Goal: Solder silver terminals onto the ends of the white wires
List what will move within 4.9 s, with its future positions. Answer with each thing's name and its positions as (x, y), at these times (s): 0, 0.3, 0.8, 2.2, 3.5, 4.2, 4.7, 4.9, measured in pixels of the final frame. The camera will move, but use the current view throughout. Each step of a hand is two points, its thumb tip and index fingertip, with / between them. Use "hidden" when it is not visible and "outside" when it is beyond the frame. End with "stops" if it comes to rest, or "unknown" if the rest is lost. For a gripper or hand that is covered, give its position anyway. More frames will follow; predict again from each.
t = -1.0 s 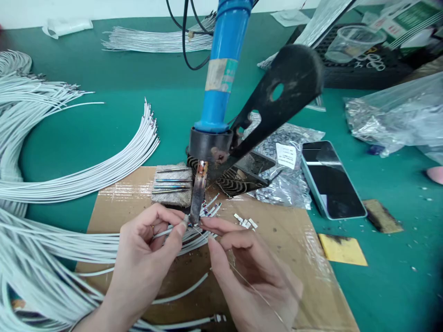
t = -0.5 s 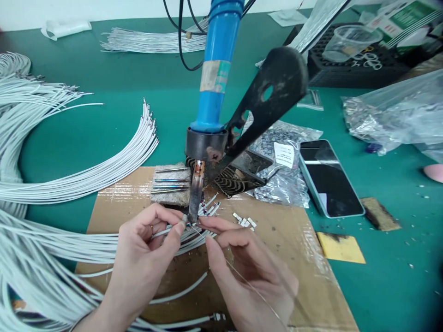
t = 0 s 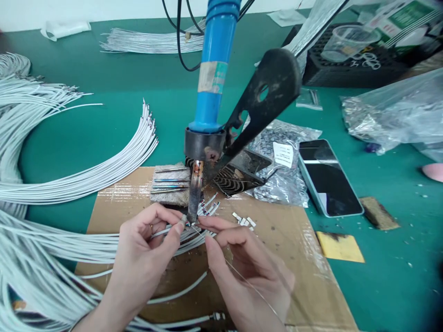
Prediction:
thin solder wire: (249, 284) (248, 282) (247, 283) (246, 279) (244, 279) stops
right hand: (209, 235)/(211, 252) (208, 234)/(210, 252) (207, 234)/(209, 252) (204, 235)/(208, 249) (204, 233)/(204, 244) stops

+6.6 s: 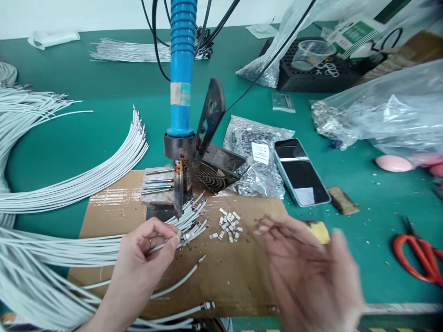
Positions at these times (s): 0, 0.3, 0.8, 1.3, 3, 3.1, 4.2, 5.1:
white wire with silver terminal: (158, 247) (171, 288) outside (166, 315) (166, 315) (166, 315) hidden hidden
thin solder wire: (294, 247) (282, 252) (262, 261) (241, 270) (365, 300) (319, 298) (230, 320) (231, 316)
yellow sandpaper piece: (319, 231) (319, 231) (263, 225) (174, 235) (340, 283) stops
white wire: hidden hidden hidden hidden hidden outside (155, 306) (154, 308)
left hand: (185, 239)/(176, 246) (183, 283)/(188, 294) outside (150, 244)/(152, 233) unknown
right hand: (326, 225)/(273, 219) (329, 225)/(340, 241) (275, 226)/(284, 223) (188, 226)/(193, 226) (434, 300)/(318, 274) (348, 278)/(283, 271) (182, 285)/(171, 288) (183, 292)/(179, 311)

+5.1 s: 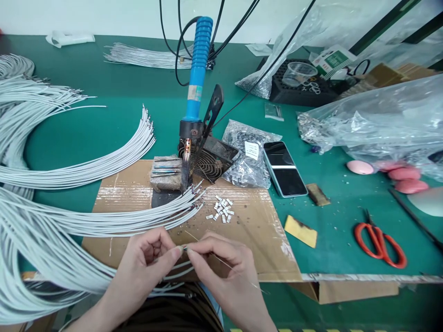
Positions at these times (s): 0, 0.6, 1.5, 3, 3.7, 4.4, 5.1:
thin solder wire: (223, 262) (209, 257) (222, 253) (224, 266) (220, 259) (203, 249) (235, 246)
white wire: (163, 257) (161, 248) (158, 254) (159, 255) (156, 254) (160, 249) (157, 240)
left hand: (185, 245)/(169, 263) (181, 233)/(177, 242) (184, 243)/(180, 247) (184, 242)/(171, 259) (182, 242)/(173, 251) (176, 233)/(171, 247) (175, 223)/(169, 238)
right hand: (186, 248)/(182, 261) (185, 248)/(177, 244) (190, 240)/(180, 242) (185, 251)/(173, 250) (187, 245)/(176, 243) (184, 245)/(173, 244) (208, 212)/(210, 218)

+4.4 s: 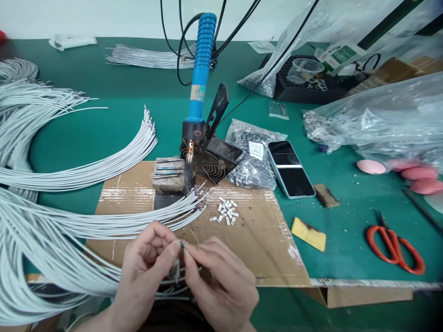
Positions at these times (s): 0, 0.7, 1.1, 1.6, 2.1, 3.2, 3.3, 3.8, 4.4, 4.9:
thin solder wire: (208, 254) (240, 249) (234, 269) (238, 247) (227, 247) (228, 253) (230, 248) (226, 237) stops
white wire: (163, 254) (160, 244) (162, 240) (164, 240) (166, 239) (168, 239) (167, 239) (168, 236) (169, 233) (167, 231)
small silver terminal: (213, 219) (213, 220) (208, 225) (204, 233) (193, 240) (190, 232) (194, 230) (190, 229) (191, 229) (194, 223)
left hand: (180, 237)/(174, 251) (178, 227)/(172, 241) (181, 228)/(175, 242) (185, 227)/(178, 243) (188, 227)/(180, 245) (185, 227)/(180, 245) (183, 226)/(180, 245) (180, 230)/(182, 238) (183, 226)/(185, 235) (183, 222)/(182, 233)
right hand: (187, 249)/(176, 248) (212, 215)/(214, 220) (212, 225)/(206, 223) (206, 226)/(201, 226) (194, 235)/(188, 233) (197, 233)/(194, 233) (198, 229)/(195, 230) (194, 225)/(193, 227) (194, 224)/(191, 227) (196, 221)/(193, 224)

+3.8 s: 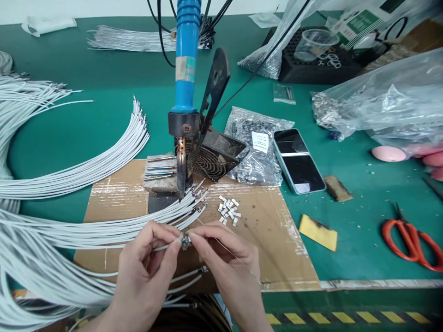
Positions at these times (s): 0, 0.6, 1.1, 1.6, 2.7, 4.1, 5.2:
thin solder wire: (227, 249) (228, 248) (231, 247) (225, 257) (238, 262) (229, 258) (223, 251)
white wire: (161, 248) (161, 246) (159, 242) (159, 244) (163, 249) (159, 247) (156, 227)
small silver terminal: (186, 240) (187, 239) (190, 231) (181, 237) (186, 244) (183, 239) (181, 216)
left hand: (175, 239)/(177, 249) (178, 236)/(179, 247) (178, 231)/(177, 244) (182, 233)/(174, 247) (178, 238)/(179, 251) (175, 236)/(175, 248) (173, 215)/(172, 225)
right hand: (190, 234)/(188, 238) (190, 233)/(186, 238) (192, 229)/(189, 233) (186, 239)/(176, 231) (186, 239)/(175, 241) (188, 235)/(180, 233) (213, 221)/(208, 242)

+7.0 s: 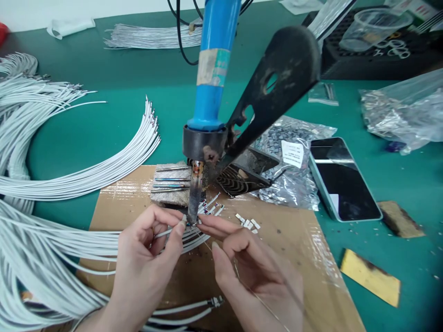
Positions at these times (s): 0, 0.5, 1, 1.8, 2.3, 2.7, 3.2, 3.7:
right hand: (213, 244)/(220, 270) (213, 242)/(220, 268) (211, 241)/(217, 269) (211, 240)/(216, 267) (209, 239)/(215, 264) (213, 240)/(219, 266) (208, 242)/(214, 263) (208, 241)/(214, 266)

